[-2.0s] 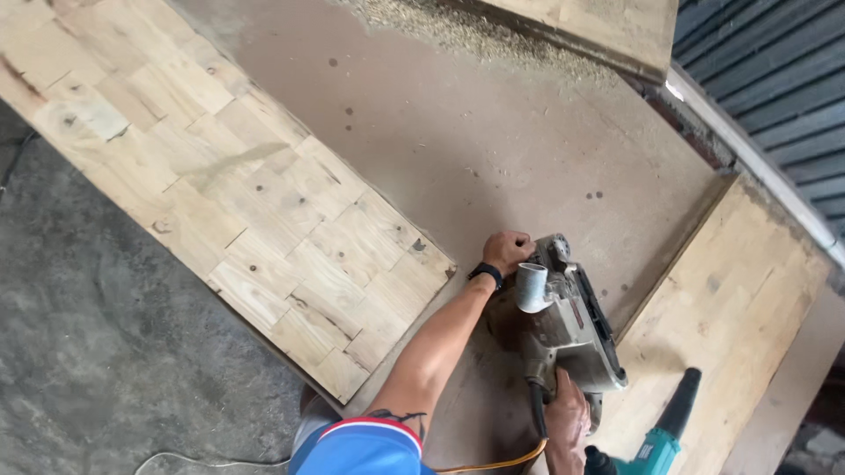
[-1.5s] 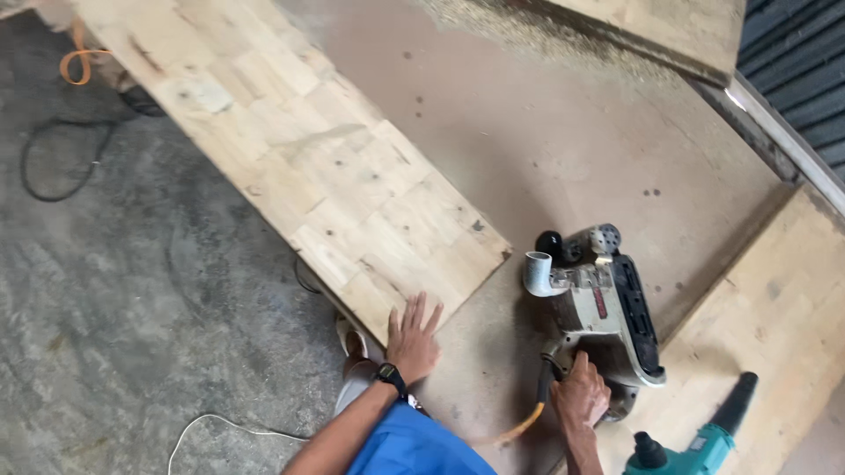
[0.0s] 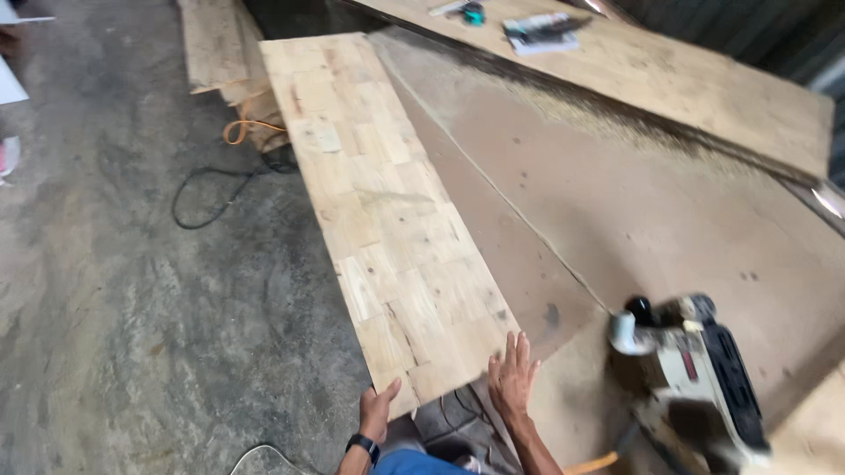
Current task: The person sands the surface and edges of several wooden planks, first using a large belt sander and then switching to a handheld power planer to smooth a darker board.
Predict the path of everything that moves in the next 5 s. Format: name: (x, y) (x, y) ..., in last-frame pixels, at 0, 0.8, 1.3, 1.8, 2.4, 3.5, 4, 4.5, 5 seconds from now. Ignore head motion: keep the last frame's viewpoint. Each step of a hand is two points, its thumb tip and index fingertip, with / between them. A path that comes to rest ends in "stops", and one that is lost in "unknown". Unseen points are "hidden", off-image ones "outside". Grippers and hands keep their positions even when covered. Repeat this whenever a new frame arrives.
wooden plank with one pale and one dark face: (383, 218) (400, 207) (412, 205) (406, 218) (388, 187) (388, 188) (388, 188) (388, 188) (394, 203)
teal cordless blower: hidden outside outside outside outside (338, 266) (391, 240) (471, 468) outside
left hand: (400, 380)/(397, 375) (443, 371)/(439, 385) (445, 374)/(439, 381) (446, 383)/(442, 398) (436, 368)/(435, 380) unknown
right hand: (493, 360)/(510, 334) outside outside outside outside (326, 294)/(335, 274) (387, 248)/(395, 236) outside outside

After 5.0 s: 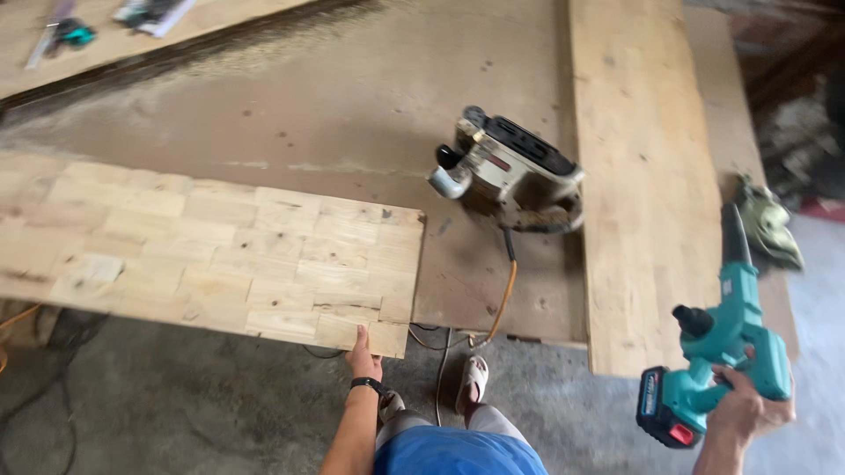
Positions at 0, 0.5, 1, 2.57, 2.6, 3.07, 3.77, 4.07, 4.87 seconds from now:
wooden plank with one pale and one dark face: (211, 253) (205, 275) (185, 271) (267, 260) (266, 265) (251, 236) (261, 259) (229, 293) (274, 269)
large grey belt sander: (512, 172) (512, 172) (512, 172) (512, 172) (512, 172) (512, 172) (570, 263) (494, 270) (591, 256)
teal cordless blower: (726, 340) (676, 264) stops
left hand: (362, 325)/(364, 334) (339, 355)/(337, 368) (337, 349)/(319, 351) (257, 352)/(272, 358) (257, 356)/(272, 361) (275, 311)/(276, 316) (334, 333)/(313, 352) (269, 364)/(246, 392) (302, 362)/(274, 374)

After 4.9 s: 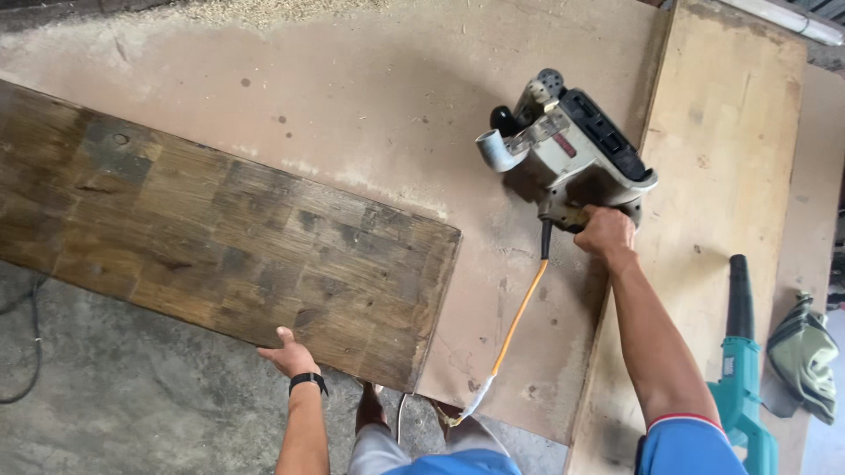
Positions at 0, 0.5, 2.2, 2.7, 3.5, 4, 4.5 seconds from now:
wooden plank with one pale and one dark face: (218, 237) (225, 244) (196, 155) stops
large grey belt sander: (570, 156) outside stops
red and grey power planer: hidden hidden hidden hidden (422, 266) (443, 251) (404, 255)
left hand: (285, 331)/(258, 349) (283, 303)/(265, 334) unknown
right hand: (585, 236)/(581, 217) (472, 316)/(470, 322) (395, 287)/(399, 272) unknown

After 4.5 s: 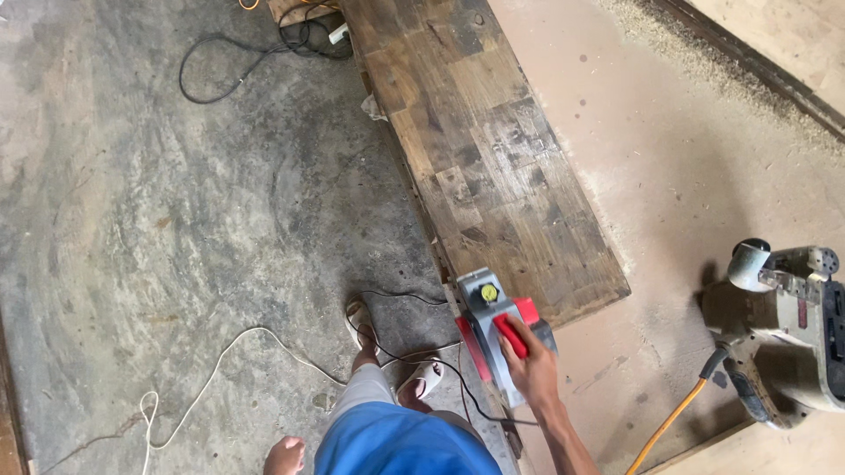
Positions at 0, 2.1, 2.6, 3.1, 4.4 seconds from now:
red and grey power planer: (502, 336) outside outside outside (484, 224)
right hand: (501, 345)/(509, 317) outside outside outside (480, 212)/(488, 198)

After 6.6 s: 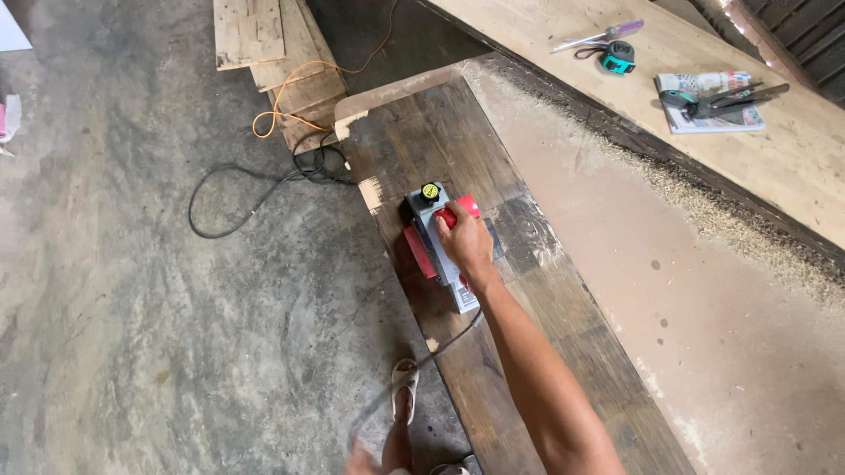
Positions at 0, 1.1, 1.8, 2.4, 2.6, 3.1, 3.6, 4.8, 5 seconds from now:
red and grey power planer: (446, 244) (387, 114) (441, 170) outside outside outside (537, 423) (377, 132) (373, 133)
left hand: (357, 443)/(352, 440) (438, 310)/(413, 309) (434, 291)/(411, 294) (445, 363)/(433, 351) (496, 411)/(494, 395) (579, 474)/(580, 461) (532, 370)/(525, 355) (372, 104)/(370, 96) (365, 103)/(362, 96)
right hand: (438, 216)/(446, 204) (378, 96)/(386, 88) (447, 150)/(461, 140) outside outside outside (529, 423)/(535, 398) (367, 109)/(371, 100) (357, 100)/(364, 97)

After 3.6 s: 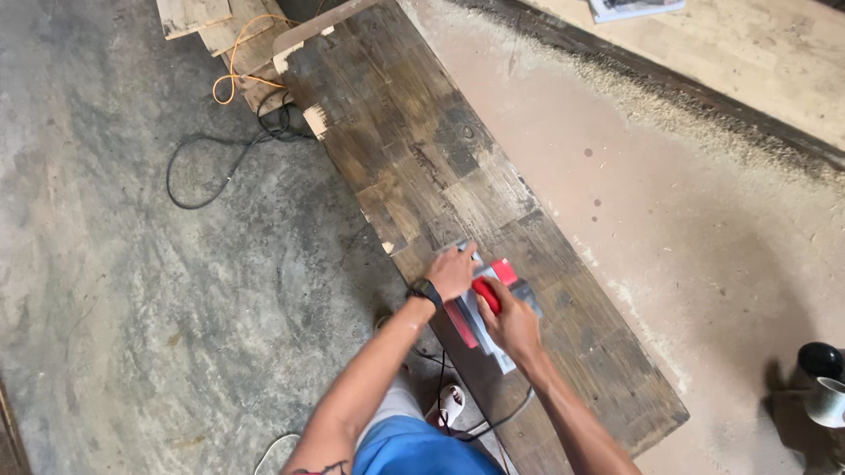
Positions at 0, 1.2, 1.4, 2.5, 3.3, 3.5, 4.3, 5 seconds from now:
red and grey power planer: (485, 303) (314, 65) (310, 65) outside (466, 357) (444, 316) (331, 131) (283, 59)
left hand: (478, 262)/(474, 252) (308, 39)/(304, 32) (301, 40)/(297, 32) outside/(552, 474) (459, 310)/(457, 294) (436, 273)/(436, 261) (329, 112)/(331, 99) (278, 42)/(280, 28)
right hand: (474, 301)/(480, 281) (298, 39)/(301, 31) (285, 31)/(293, 28) outside (451, 354)/(458, 333) (432, 311)/(439, 291) (314, 121)/(322, 107) (265, 36)/(269, 29)

